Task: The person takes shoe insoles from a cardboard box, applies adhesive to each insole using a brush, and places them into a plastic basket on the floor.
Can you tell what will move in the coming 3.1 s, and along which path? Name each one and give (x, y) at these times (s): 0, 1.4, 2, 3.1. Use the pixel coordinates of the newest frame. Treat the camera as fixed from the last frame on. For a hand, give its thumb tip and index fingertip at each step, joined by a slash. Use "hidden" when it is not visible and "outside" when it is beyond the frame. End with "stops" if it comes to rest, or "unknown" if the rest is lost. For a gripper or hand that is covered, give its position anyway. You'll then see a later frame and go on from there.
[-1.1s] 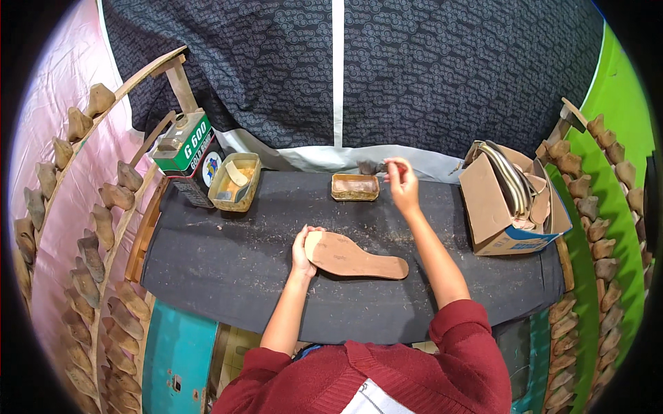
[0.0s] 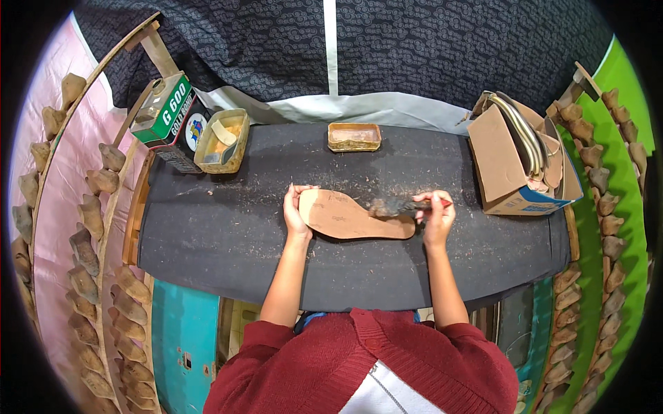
glue brush: (402, 207) (382, 203) (448, 222) (416, 225)
right hand: (437, 193)/(432, 195) (428, 195)/(422, 193) (479, 206)/(473, 209) (455, 213)/(448, 215)

